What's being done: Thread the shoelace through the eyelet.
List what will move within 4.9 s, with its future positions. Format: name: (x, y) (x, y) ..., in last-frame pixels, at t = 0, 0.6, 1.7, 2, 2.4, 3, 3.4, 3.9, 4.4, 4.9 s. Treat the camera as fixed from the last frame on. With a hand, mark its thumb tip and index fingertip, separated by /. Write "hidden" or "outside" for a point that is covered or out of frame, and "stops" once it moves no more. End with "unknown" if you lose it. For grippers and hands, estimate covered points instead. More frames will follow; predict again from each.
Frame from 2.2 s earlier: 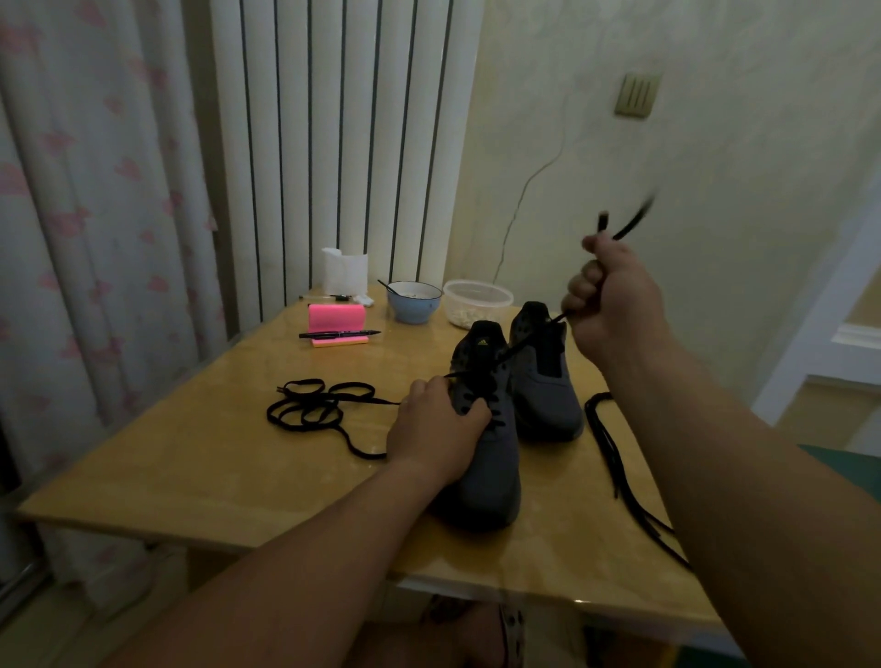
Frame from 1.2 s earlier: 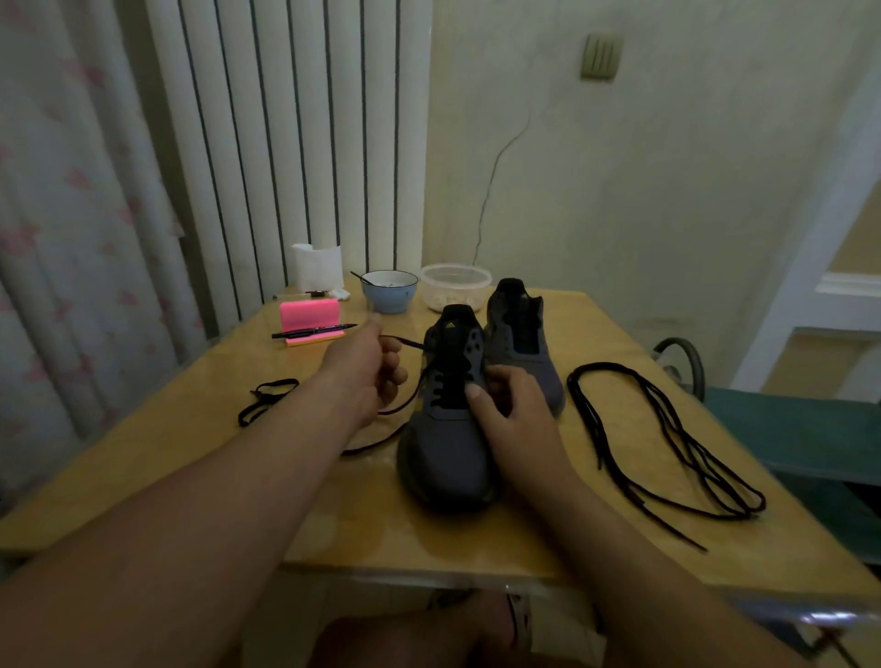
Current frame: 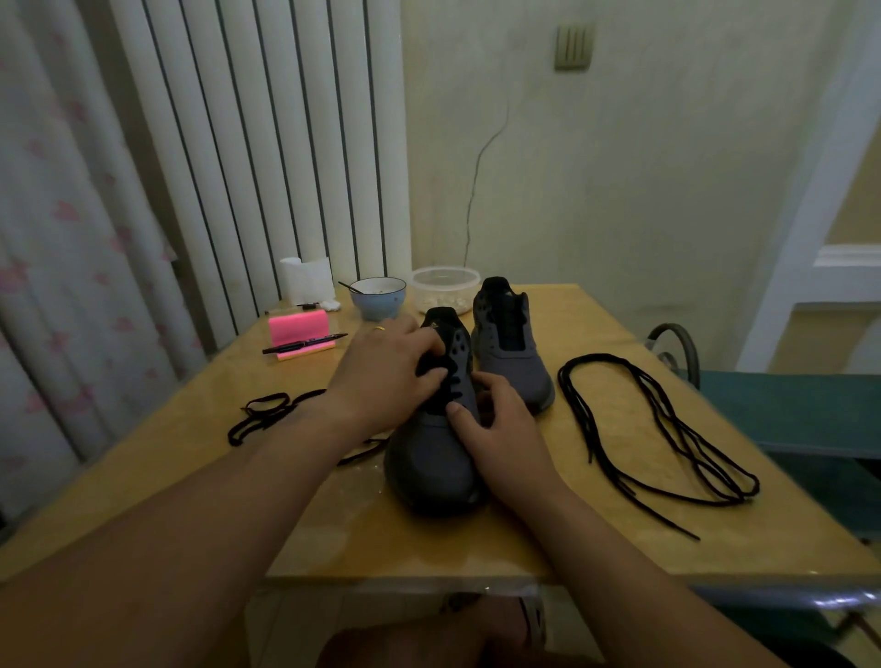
black shoelace in the sneaker: (438, 375) (433, 368) (435, 375) (439, 378) (437, 379) (454, 378) (455, 379) (440, 383) (445, 394) (428, 370)
left hand: (446, 365)/(442, 348) (441, 347)/(440, 353) (430, 376)/(427, 354) (431, 376)/(426, 322) (427, 346)/(421, 339) (452, 365)/(461, 355) (451, 371)/(443, 371) (455, 353)/(433, 369) (445, 385)/(426, 388) (453, 321)/(450, 321)
right hand: (451, 400)/(472, 369) (452, 403)/(472, 372) (453, 403)/(473, 361) (463, 375)/(469, 338) (484, 345)/(459, 340) (486, 349)/(468, 345) (477, 343)/(455, 338) (436, 426)/(448, 406) (445, 419)/(454, 431) (438, 334)/(439, 336)

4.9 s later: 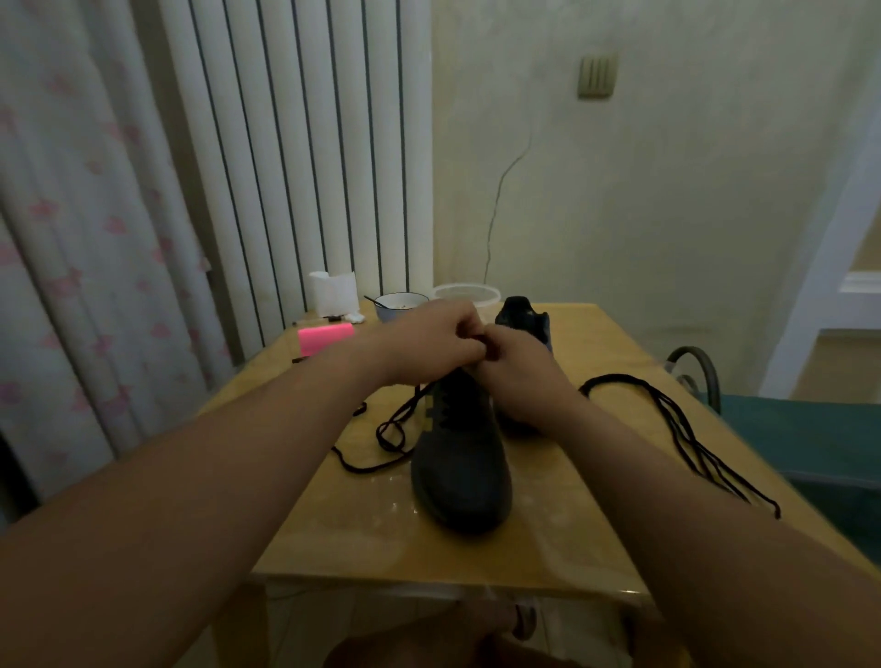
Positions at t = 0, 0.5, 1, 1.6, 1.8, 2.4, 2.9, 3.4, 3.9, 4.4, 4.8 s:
black shoelace in the sneaker: (454, 386) (458, 375) (462, 383) (478, 363) (467, 383) (460, 386) (469, 389) (472, 393) (441, 363) (458, 385) (459, 368)
left hand: (480, 340)/(477, 340) (475, 419)/(438, 376) (471, 421)/(448, 380) (468, 419)/(434, 372) (471, 420)/(435, 372) (460, 408)/(444, 364) (464, 386)/(469, 365) (473, 388)/(464, 389) (437, 331)/(441, 320) (455, 378)/(455, 342) (474, 333)/(466, 329)
right hand: (465, 352)/(465, 353) (470, 354)/(475, 377) (472, 387)/(507, 402) (545, 301)/(533, 312) (495, 368)/(510, 388) (469, 403)/(493, 406) (478, 408)/(493, 393) (480, 409)/(495, 392) (479, 409)/(495, 394) (478, 413)/(494, 395) (473, 414)/(495, 393)

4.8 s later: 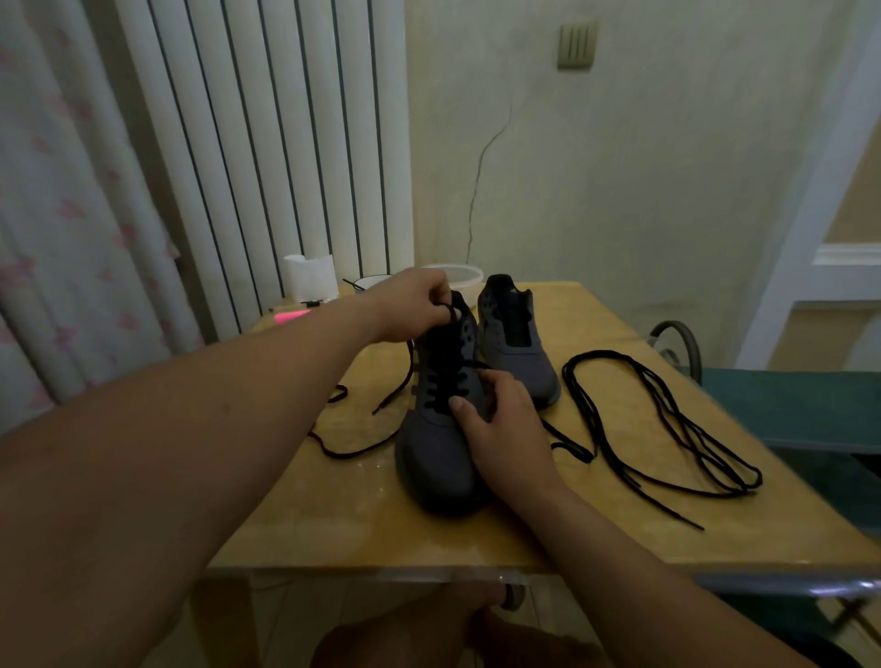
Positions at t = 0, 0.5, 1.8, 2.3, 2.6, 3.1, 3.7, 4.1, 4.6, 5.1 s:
dark grey laced sneaker: (439, 410) (439, 409) (440, 408) (441, 407) (439, 406) (440, 407) (440, 407) (455, 405) stops
black shoelace in the sneaker: (442, 347) (440, 352) (440, 367) (419, 362) (390, 369) (406, 372) (409, 376) (447, 376) stops
left hand: (457, 311)/(449, 307) (446, 303)/(440, 288) (428, 353)/(424, 355) (406, 342)/(393, 362) (303, 332)/(317, 372) (372, 352)/(364, 371) (339, 341)/(315, 333) (455, 399)/(416, 362) (458, 403)/(428, 366) (456, 400)/(429, 367)
right hand: (457, 394)/(480, 372) (455, 390)/(480, 372) (456, 392)/(478, 373) (456, 391)/(478, 372) (457, 391)/(479, 370) (456, 391)/(479, 371) (454, 387)/(482, 372) (473, 366)/(463, 344) (461, 370)/(464, 369) (464, 361)/(473, 391)

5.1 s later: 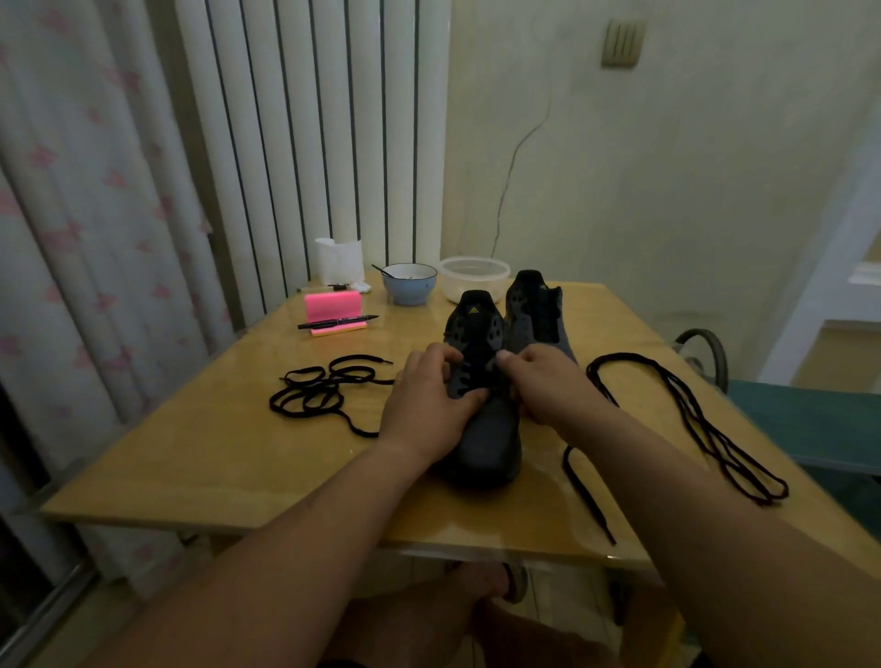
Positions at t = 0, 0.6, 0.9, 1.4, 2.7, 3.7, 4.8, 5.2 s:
dark grey laced sneaker: (485, 393) (485, 394) (484, 395) (484, 394) (485, 393) (484, 392) (472, 395) (466, 397)
black shoelace in the sneaker: (478, 366) (472, 360) (475, 366) (476, 362) (480, 356) (507, 347) (474, 362) (467, 358)
left hand: (483, 390)/(458, 355) (478, 389)/(443, 340) (477, 386)/(446, 345) (473, 382)/(448, 346) (475, 381)/(443, 348) (475, 380)/(441, 337) (465, 361)/(462, 336) (476, 323)/(467, 304)
right hand: (495, 352)/(501, 382) (482, 349)/(511, 377) (487, 368)/(509, 389) (493, 353)/(507, 395) (501, 331)/(519, 355) (532, 319)/(533, 339) (487, 374)/(511, 390) (481, 380)/(509, 377)

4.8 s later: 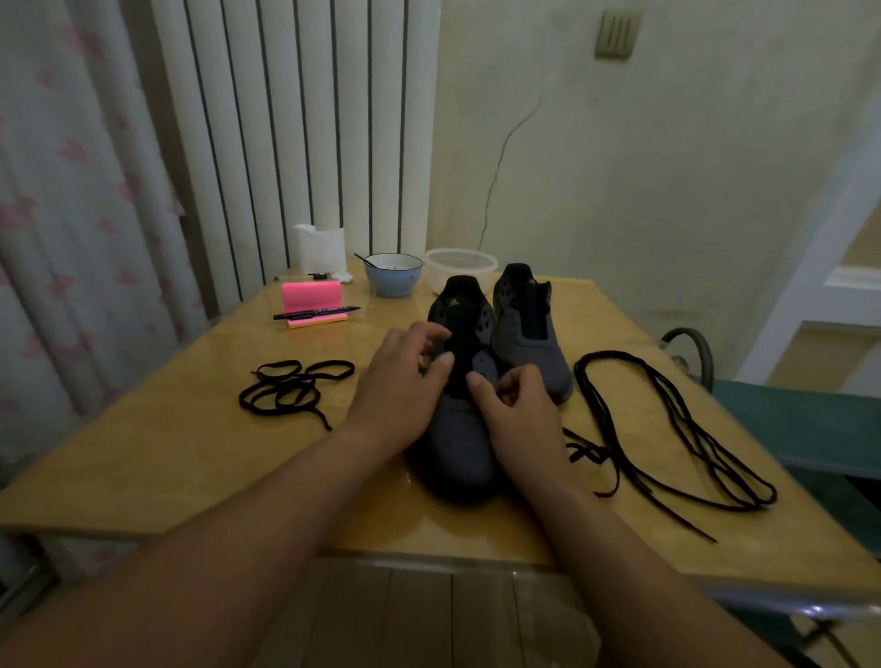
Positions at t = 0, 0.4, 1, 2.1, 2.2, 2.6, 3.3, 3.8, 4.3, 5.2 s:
left hand: (450, 358)/(448, 331) (463, 318)/(453, 297) (476, 270)/(469, 273) (449, 313)/(438, 287) (453, 314)/(439, 299) (485, 291)/(469, 297) (451, 364)/(458, 336) (455, 347)/(454, 350) (447, 342)/(444, 348) (456, 347)/(448, 341)
right hand: (474, 372)/(498, 389) (467, 379)/(496, 376) (458, 380)/(487, 379) (456, 382)/(489, 377) (457, 382)/(492, 369) (460, 385)/(491, 334) (467, 379)/(503, 343) (465, 380)/(498, 350) (465, 381)/(498, 353) (466, 373)/(492, 356)

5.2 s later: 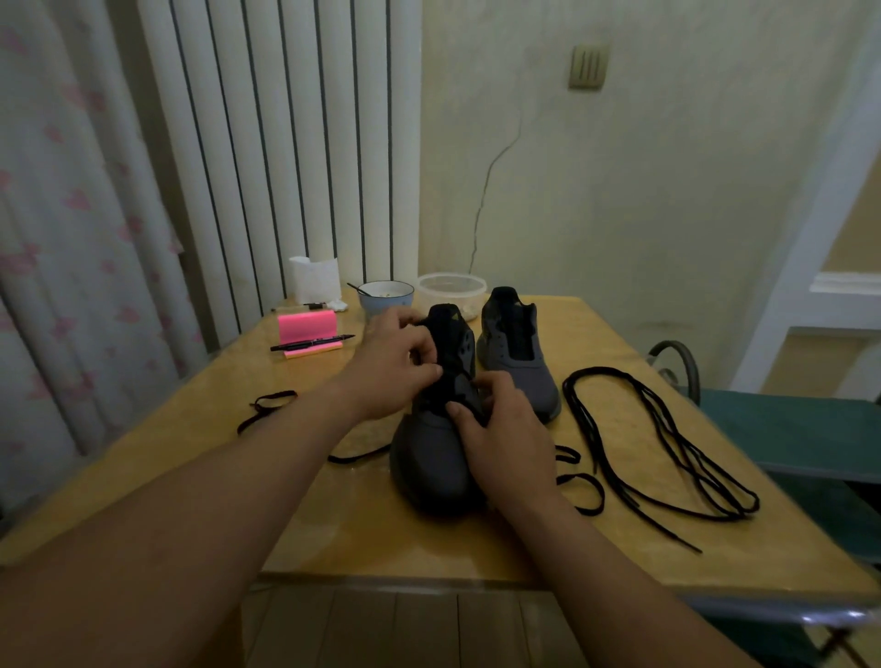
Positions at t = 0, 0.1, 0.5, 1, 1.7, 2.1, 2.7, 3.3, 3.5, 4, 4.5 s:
black shoelace in the sneaker: (443, 377) (443, 375) (450, 379) (444, 374) (425, 378) (393, 363) (435, 384) (394, 401) (436, 379) (434, 373) (453, 392)
left hand: (443, 371)/(435, 367) (428, 364)/(419, 365) (434, 378)/(437, 368) (417, 357)/(423, 361) (412, 374)/(405, 368) (355, 338)/(368, 360) (427, 367)/(412, 371) (335, 359)/(310, 345) (426, 374)/(410, 387) (447, 383)/(411, 382) (430, 386)/(410, 373)
right hand: (454, 397)/(478, 378) (453, 399)/(483, 384) (467, 377)/(473, 394) (477, 362)/(483, 371) (422, 416)/(473, 406) (422, 417)/(478, 407) (422, 421)/(472, 416) (422, 422)/(470, 408) (424, 421)/(466, 419) (435, 350)/(465, 359) (460, 360)/(454, 377)

